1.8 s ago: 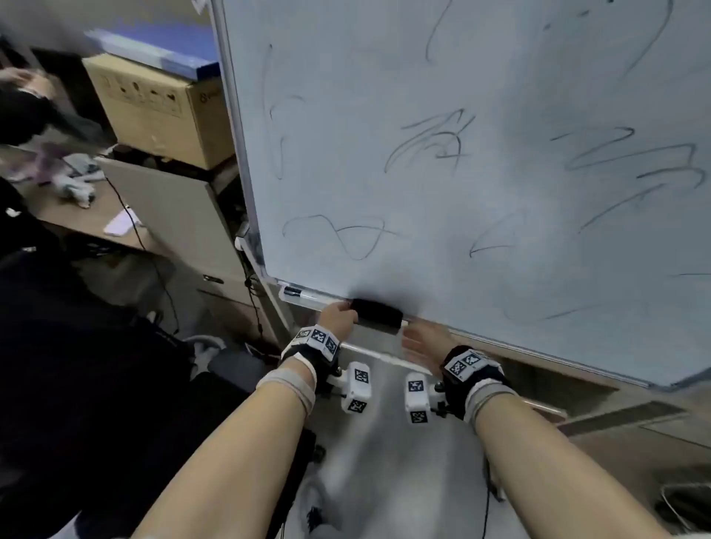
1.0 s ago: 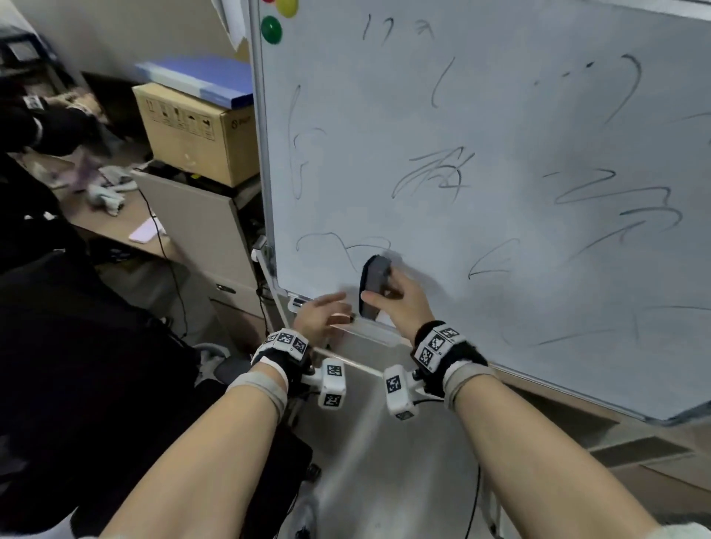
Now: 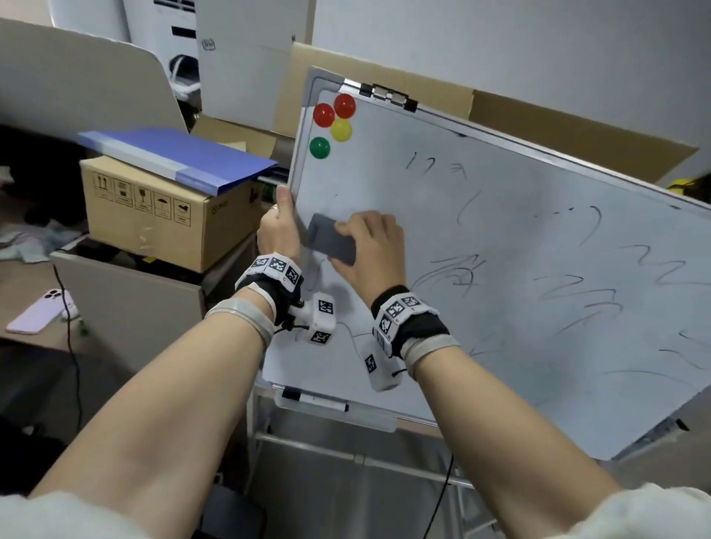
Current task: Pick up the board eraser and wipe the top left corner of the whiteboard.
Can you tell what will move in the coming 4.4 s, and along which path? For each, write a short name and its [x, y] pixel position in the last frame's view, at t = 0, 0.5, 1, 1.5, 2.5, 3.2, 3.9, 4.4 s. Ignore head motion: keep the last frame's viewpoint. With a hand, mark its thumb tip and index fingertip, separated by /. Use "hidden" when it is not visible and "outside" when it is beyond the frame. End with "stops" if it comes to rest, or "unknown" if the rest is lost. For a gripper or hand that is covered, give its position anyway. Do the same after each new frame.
dark grey board eraser: [333, 240] [326, 241] [319, 268] [313, 304] [297, 362] [338, 230] [339, 249] [450, 163]
left hand: [280, 188]/[301, 219] [281, 188]/[295, 226] [272, 209]/[294, 233] [266, 232]/[285, 255] [260, 284]/[275, 302] [260, 246]/[279, 273] [267, 201]/[295, 239] [295, 127]/[303, 152]
right hand: [334, 262]/[347, 233] [332, 263]/[336, 234] [326, 293]/[328, 265] [320, 325]/[323, 299] [310, 379]/[306, 356] [346, 257]/[353, 227] [346, 273]/[353, 242] [435, 182]/[470, 169]

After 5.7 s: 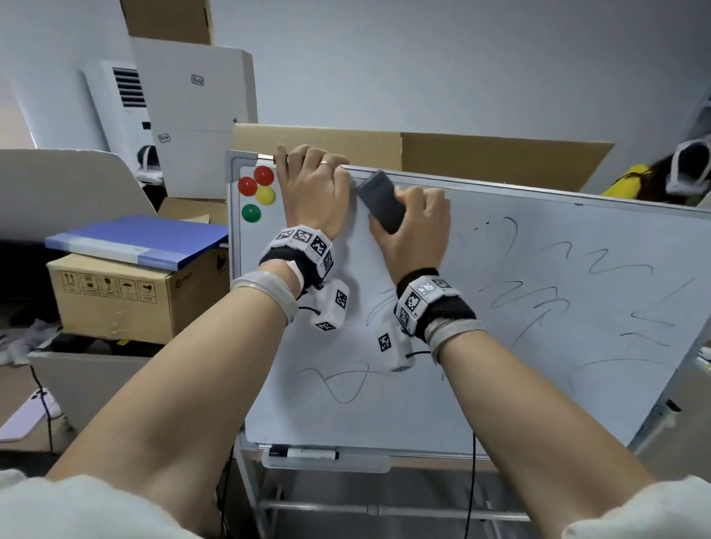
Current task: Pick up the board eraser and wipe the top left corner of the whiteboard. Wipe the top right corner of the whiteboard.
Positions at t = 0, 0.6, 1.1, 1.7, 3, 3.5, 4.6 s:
dark grey board eraser: [382, 201] [411, 232] [452, 217] [482, 223] [544, 239] [596, 244] [653, 257]
left hand: [336, 164]/[345, 166] [345, 174]/[348, 166] [371, 170]/[370, 165] [418, 178]/[420, 177] [525, 189]/[514, 185] [511, 187]/[502, 187] [581, 195]/[563, 194]
right hand: [373, 218]/[399, 203] [403, 250]/[428, 235] [438, 231]/[469, 218] [467, 235]/[497, 229] [523, 253]/[556, 244] [574, 246]/[611, 252] [634, 264]/[668, 262]

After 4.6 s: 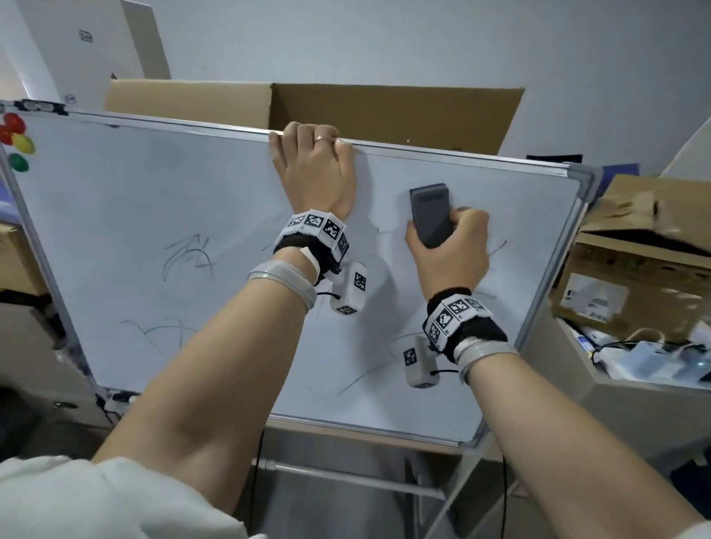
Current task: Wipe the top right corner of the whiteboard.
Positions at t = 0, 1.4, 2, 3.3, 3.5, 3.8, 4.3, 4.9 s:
dark grey board eraser: [431, 216] [508, 219] [471, 260] [440, 290] [438, 284] [431, 320] [444, 326] [464, 303]
left hand: [332, 141]/[337, 141] [430, 165]/[429, 149] [423, 169]/[426, 150] [382, 287]/[336, 274] [382, 289]/[336, 275] stops
right hand: [410, 224]/[448, 221] [498, 240]/[525, 207] [467, 280]/[487, 251] [440, 307]/[457, 283] [441, 302]/[453, 278] [433, 336]/[446, 315] [445, 346]/[457, 323] [463, 324]/[479, 304]

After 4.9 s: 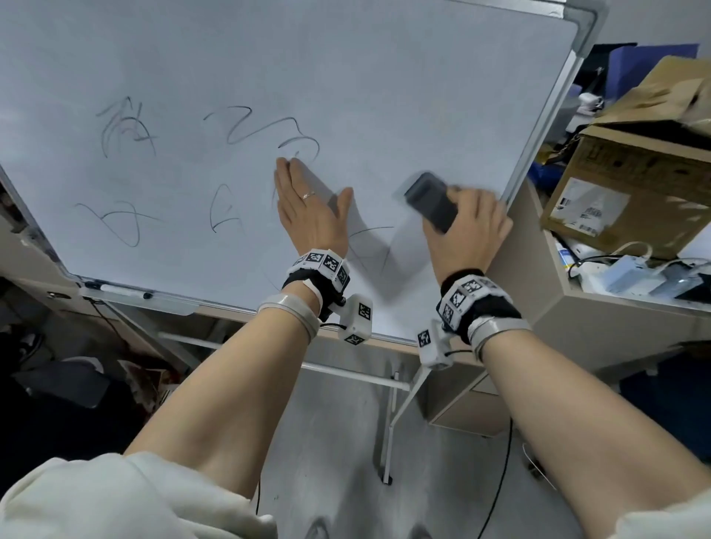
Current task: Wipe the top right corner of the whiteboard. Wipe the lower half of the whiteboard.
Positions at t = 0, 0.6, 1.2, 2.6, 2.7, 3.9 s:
dark grey board eraser: [432, 202] [452, 210] [440, 228] [371, 212] [364, 246] [476, 223]
left hand: [344, 187]/[289, 167] [346, 234]/[292, 228] [332, 232]/[289, 225] [298, 243]/[268, 225] [295, 246]/[266, 225] [310, 242]/[275, 229]
right hand: [428, 227]/[449, 204] [440, 229]/[473, 213] [424, 241]/[459, 234] [376, 234]/[388, 208] [369, 267]/[379, 241] [452, 231]/[491, 228]

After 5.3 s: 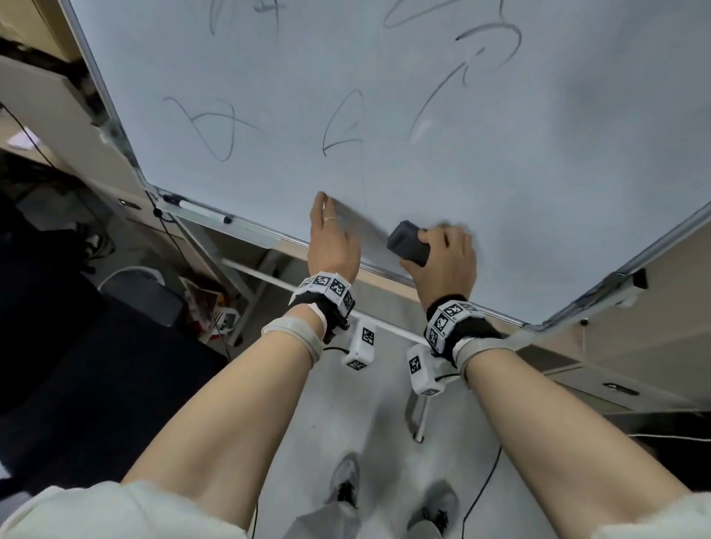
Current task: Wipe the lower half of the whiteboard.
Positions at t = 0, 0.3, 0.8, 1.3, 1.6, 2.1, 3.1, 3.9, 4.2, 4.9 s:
dark grey board eraser: [410, 243] [490, 164] [389, 228] [387, 215] [424, 171] [361, 200] [422, 7] [415, 95] [407, 117] [444, 31]
left hand: [341, 235]/[327, 203] [345, 220]/[326, 196] [309, 223]/[292, 195] [291, 213]/[276, 191] [306, 219]/[281, 189] [275, 194]/[256, 167] [305, 138]/[278, 87] [326, 103]/[308, 76] [325, 104]/[304, 72] [327, 76]/[294, 35]
right hand: [403, 267]/[422, 242] [470, 192]/[510, 165] [383, 252]/[402, 228] [379, 242]/[399, 216] [415, 196]/[442, 170] [358, 230]/[372, 198] [403, 47]/outside [403, 125]/[434, 82] [393, 150]/[420, 108] [421, 62]/[466, 25]

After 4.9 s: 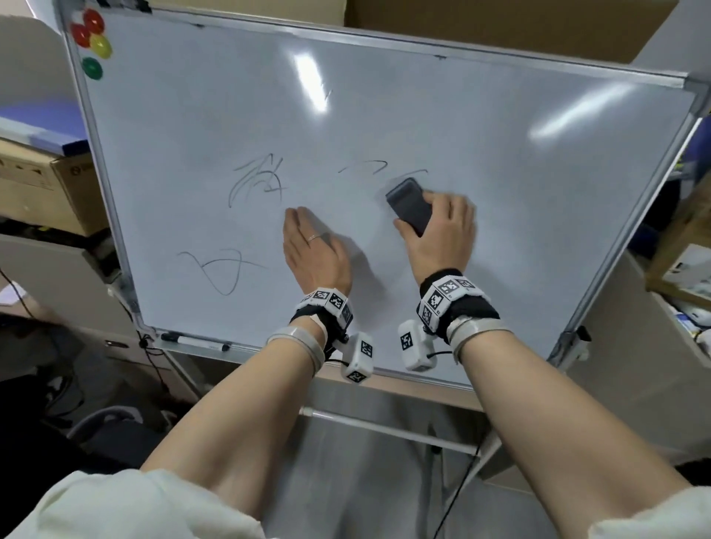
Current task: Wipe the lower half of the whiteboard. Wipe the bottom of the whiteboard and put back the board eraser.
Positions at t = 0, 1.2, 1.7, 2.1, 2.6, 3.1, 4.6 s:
dark grey board eraser: [410, 207] [354, 171] [286, 167] [285, 143] [261, 139] [233, 143] [178, 240]
left hand: [326, 238]/[298, 213] [304, 226]/[273, 208] [251, 214]/[218, 194] [222, 217]/[188, 197] [214, 221]/[187, 197] [183, 213]/[166, 190] [150, 291]/[137, 277]
right hand: [397, 226]/[424, 202] [346, 186]/[370, 162] [276, 186]/[300, 161] [269, 160]/[297, 135] [250, 156]/[274, 130] [225, 163]/[243, 131] [179, 260]/[183, 227]

